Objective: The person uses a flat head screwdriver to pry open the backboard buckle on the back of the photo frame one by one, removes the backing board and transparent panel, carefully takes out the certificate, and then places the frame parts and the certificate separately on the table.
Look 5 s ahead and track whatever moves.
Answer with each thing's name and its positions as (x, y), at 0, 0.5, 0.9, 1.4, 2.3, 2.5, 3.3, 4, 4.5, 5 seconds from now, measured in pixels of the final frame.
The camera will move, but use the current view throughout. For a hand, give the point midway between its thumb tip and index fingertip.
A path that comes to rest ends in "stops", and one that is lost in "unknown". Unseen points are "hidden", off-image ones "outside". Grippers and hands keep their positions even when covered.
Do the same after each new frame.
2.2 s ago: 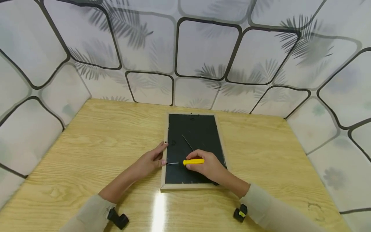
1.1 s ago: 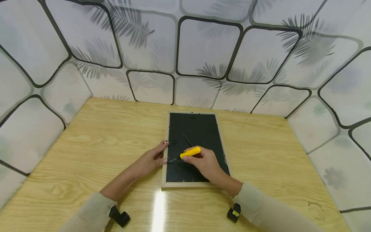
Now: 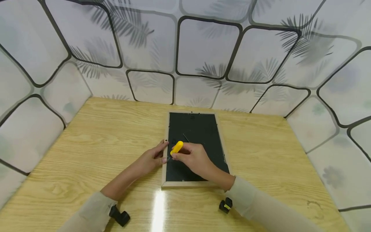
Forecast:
yellow-handled flat head screwdriver: (174, 151) (170, 149) (178, 150) (188, 152) (194, 144) (197, 141) (198, 130) (195, 128) (190, 125) (188, 127)
right hand: (172, 154) (169, 153) (176, 152) (188, 148) (197, 143) (201, 139) (203, 129) (201, 126) (197, 123) (195, 126)

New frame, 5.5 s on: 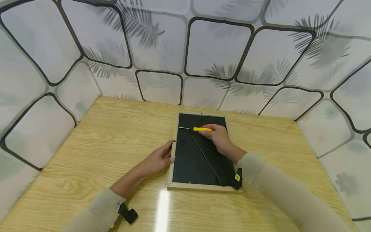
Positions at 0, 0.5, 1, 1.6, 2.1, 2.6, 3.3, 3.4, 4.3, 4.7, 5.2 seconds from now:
yellow-handled flat head screwdriver: (195, 129) (195, 129) (194, 130) (194, 129) (193, 124) (189, 121) (182, 117) (181, 116) (184, 116) (190, 120) (197, 124)
right hand: (201, 130) (200, 130) (200, 130) (199, 128) (197, 122) (191, 118) (181, 114) (180, 114) (183, 113) (193, 116) (202, 120)

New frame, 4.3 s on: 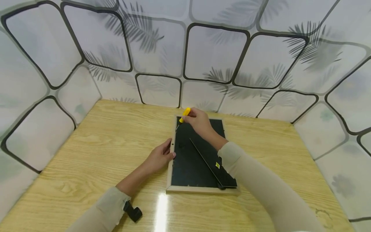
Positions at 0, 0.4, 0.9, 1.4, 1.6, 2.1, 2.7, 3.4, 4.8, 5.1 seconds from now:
yellow-handled flat head screwdriver: (183, 119) (189, 122) (196, 126) (210, 133) (213, 135) (214, 140) (218, 152) (231, 131) (239, 138) (241, 134)
right hand: (182, 116) (192, 119) (201, 122) (216, 128) (220, 131) (222, 138) (226, 150) (238, 130) (247, 138) (250, 133)

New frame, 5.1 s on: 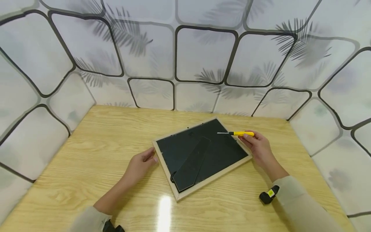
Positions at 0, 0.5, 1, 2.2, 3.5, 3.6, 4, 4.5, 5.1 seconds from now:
yellow-handled flat head screwdriver: (235, 133) (234, 139) (235, 150) (204, 134) (184, 140) stops
left hand: (155, 151) (159, 148) (161, 138) (163, 146) stops
right hand: (244, 133) (242, 138) (243, 150) (212, 133) (191, 138) (191, 138) (191, 139) (189, 140) (189, 137)

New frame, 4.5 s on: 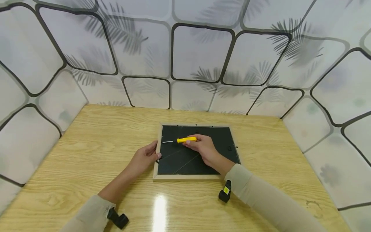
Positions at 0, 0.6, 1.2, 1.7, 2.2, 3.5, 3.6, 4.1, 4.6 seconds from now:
yellow-handled flat head screwdriver: (179, 140) (179, 138) (176, 135) (172, 133) (168, 131) (162, 129) (163, 128) (170, 131) (176, 135)
right hand: (186, 139) (185, 136) (181, 132) (175, 130) (169, 127) (161, 123) (162, 123) (172, 127) (183, 131)

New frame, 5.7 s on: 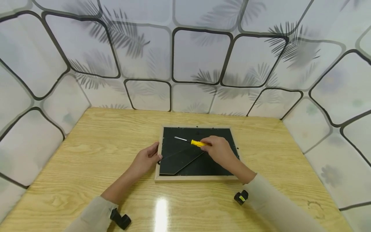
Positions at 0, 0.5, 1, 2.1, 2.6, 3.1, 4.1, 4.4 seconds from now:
yellow-handled flat head screwdriver: (192, 142) (255, 141) (290, 156) (292, 164) stops
right hand: (201, 146) (261, 147) (295, 164) (295, 172) (294, 170) (285, 156) (209, 146) (205, 146)

